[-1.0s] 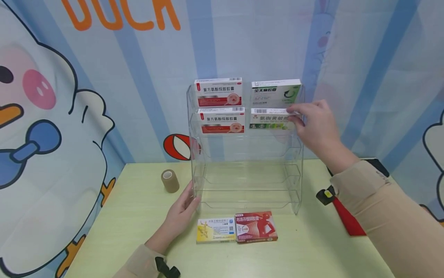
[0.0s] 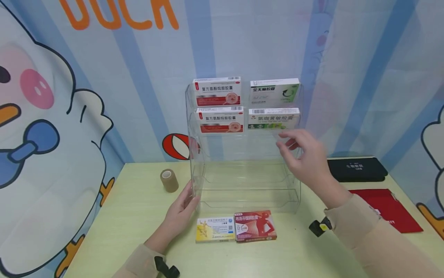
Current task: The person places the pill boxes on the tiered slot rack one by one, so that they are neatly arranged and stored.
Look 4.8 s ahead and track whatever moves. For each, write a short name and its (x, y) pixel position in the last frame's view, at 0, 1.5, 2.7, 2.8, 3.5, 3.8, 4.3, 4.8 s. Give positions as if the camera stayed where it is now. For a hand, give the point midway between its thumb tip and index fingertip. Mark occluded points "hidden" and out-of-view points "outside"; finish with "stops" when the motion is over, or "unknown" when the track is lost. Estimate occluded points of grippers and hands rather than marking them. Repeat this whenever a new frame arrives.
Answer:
red pill box: (255, 226) (255, 226) (255, 227) (255, 227) (256, 229) (256, 230) (255, 230) (254, 215)
right hand: (274, 141) (250, 207) (248, 217) (249, 217) (251, 219) (250, 218) (256, 214) (258, 202)

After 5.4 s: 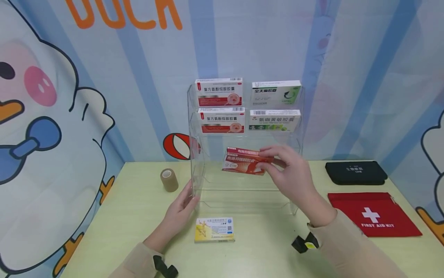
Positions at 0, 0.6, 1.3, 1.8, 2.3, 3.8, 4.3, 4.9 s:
red pill box: (246, 161) (229, 142) (220, 145) (219, 149) stops
right hand: (255, 160) (235, 141) (226, 142) (225, 145) (226, 145) (220, 198) (219, 216) (220, 219)

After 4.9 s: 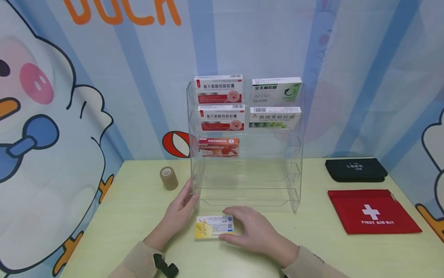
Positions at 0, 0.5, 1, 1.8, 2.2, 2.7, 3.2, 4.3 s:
yellow and white pill box: (214, 228) (215, 228) (218, 227) (232, 211) (250, 185) (272, 148) (277, 138) (272, 147)
right hand: (221, 218) (224, 217) (225, 217) (238, 203) (258, 181) (279, 148) (282, 137) (275, 144)

